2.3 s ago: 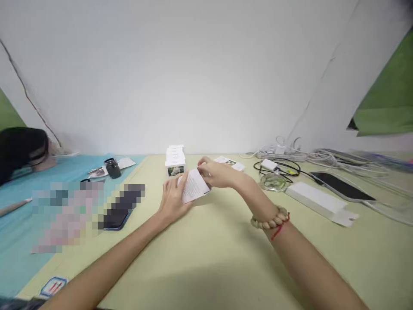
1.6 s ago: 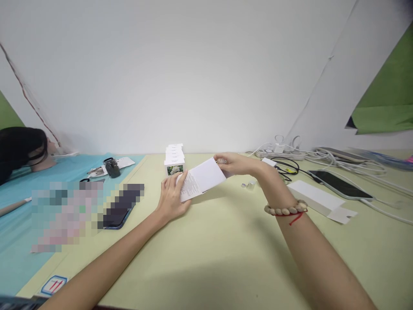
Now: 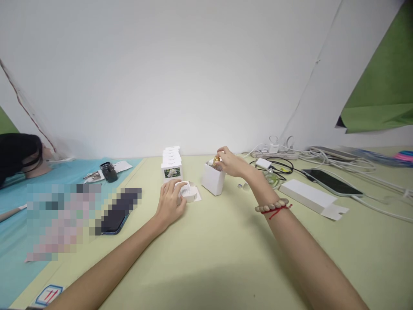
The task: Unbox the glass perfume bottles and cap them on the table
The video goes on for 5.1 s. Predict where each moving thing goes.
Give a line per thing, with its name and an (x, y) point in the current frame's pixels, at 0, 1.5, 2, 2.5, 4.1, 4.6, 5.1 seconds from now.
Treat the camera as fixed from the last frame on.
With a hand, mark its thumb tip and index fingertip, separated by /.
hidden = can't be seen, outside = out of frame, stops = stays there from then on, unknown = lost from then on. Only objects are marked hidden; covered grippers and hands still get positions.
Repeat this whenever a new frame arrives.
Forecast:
white perfume box with red flower picture: (186, 193) (173, 191) stops
round pink glass perfume bottle: (214, 164) (189, 197) (193, 205) (197, 209) (200, 209) stops
gold bottle cap: (217, 159) (189, 181) (195, 194) (196, 200) hidden hidden (243, 184)
left hand: (181, 196)/(188, 186) (197, 208)/(186, 191) (201, 213)/(194, 201) (198, 209)/(200, 204) stops
right hand: (217, 163)/(217, 162) (193, 183)/(187, 185) (200, 195)/(193, 191) (190, 204)/(194, 198) (245, 176)/(241, 174) (241, 181)/(237, 178) (242, 182)/(241, 180)

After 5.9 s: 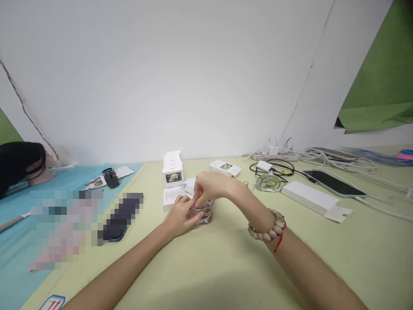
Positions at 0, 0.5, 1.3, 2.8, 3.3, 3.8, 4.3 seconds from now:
left hand: (202, 213)/(203, 208) (202, 213)/(199, 213) stops
right hand: (201, 210)/(199, 203) (227, 178)/(229, 177) (237, 187)/(233, 187) (230, 187)/(232, 187) (232, 188)/(230, 187) (232, 188)/(229, 183) (231, 191)/(229, 186)

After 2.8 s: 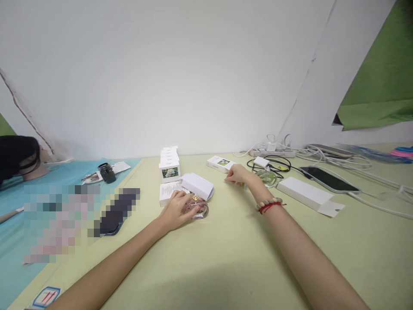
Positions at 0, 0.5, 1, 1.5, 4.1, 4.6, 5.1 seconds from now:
round pink glass perfume bottle: (198, 208) (198, 208) (198, 208) (198, 208) (266, 188) (264, 181) (263, 180)
left hand: (197, 208)/(192, 208) (197, 208)/(192, 209) (197, 208)/(191, 209) (197, 208)/(192, 208) (187, 201)/(188, 196) (190, 205)/(192, 200) (190, 208)/(194, 202)
right hand: (226, 182)/(228, 182) (229, 184)/(227, 182) (229, 184)/(226, 179) (228, 187)/(226, 182) (258, 199)/(269, 169) (262, 193)/(263, 171) (255, 181)/(268, 164)

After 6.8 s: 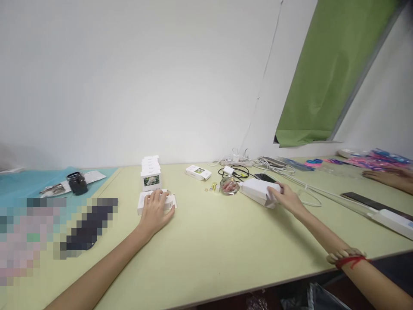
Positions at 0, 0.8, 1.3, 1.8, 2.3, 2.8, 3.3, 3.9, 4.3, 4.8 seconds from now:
white perfume box with red flower picture: (155, 202) (172, 201) (195, 183) (182, 189) (188, 183) (193, 177) stops
white perfume box with green flower picture: (151, 181) (151, 181) (151, 181) (151, 181) (151, 181) (151, 181) (152, 183) (169, 195) (168, 195) (164, 201)
left hand: (172, 206)/(171, 199) (168, 202)/(169, 192) (165, 199)/(163, 189) (167, 201)/(165, 191) (166, 200)/(166, 193) (161, 197)/(156, 183) (149, 190)/(141, 181) (165, 207)/(169, 193) (170, 208)/(164, 185) (167, 208)/(163, 187)
right hand: (269, 187)/(275, 183) (177, 215)/(174, 192) (202, 179)/(193, 181) (188, 191)/(186, 186) unknown

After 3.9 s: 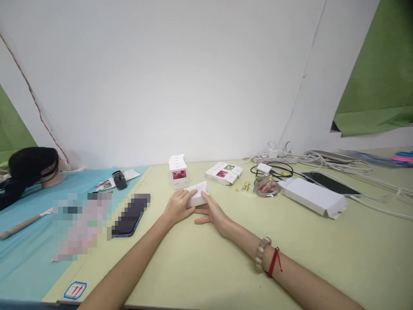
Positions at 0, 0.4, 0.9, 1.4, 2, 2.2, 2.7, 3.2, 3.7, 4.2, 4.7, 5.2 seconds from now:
white perfume box with green flower picture: (197, 195) (195, 194) (192, 200) (194, 199) (192, 194) (192, 193) (193, 195) (194, 195) (193, 198) (195, 194) (167, 189) (176, 193)
left hand: (192, 206)/(196, 192) (198, 208)/(191, 184) (195, 207)/(190, 186) (193, 204)/(193, 187) (193, 202)/(189, 183) (193, 201)/(187, 183) (196, 204)/(191, 185) (194, 204)/(191, 185) (194, 209)/(194, 188) (192, 204)/(193, 185) (190, 197)/(190, 183) (202, 206)/(203, 199)
right hand: (202, 193)/(196, 193) (203, 195)/(198, 190) (197, 205)/(195, 191) (199, 209)/(195, 192) (206, 198)/(198, 194) (199, 202)/(200, 196) (203, 202)/(201, 194) (209, 199)/(203, 192) (203, 203)/(198, 197) (216, 187)/(212, 182) (215, 188)/(211, 182) (200, 197)/(202, 193)

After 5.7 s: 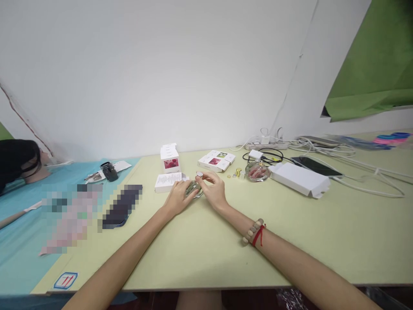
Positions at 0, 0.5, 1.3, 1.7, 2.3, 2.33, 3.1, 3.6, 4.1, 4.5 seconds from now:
silver bottle cap: (199, 175) (215, 171) (226, 215) (226, 215) (226, 215) (226, 215) hidden hidden hidden hidden
right hand: (198, 177)/(197, 175) (215, 170)/(215, 166) (230, 176)/(230, 174) (233, 180)/(234, 177) (226, 180)/(227, 176) (224, 179)/(225, 175) (219, 194)/(219, 194) (222, 178)/(223, 179) (220, 182)/(219, 180) (225, 183)/(222, 180)

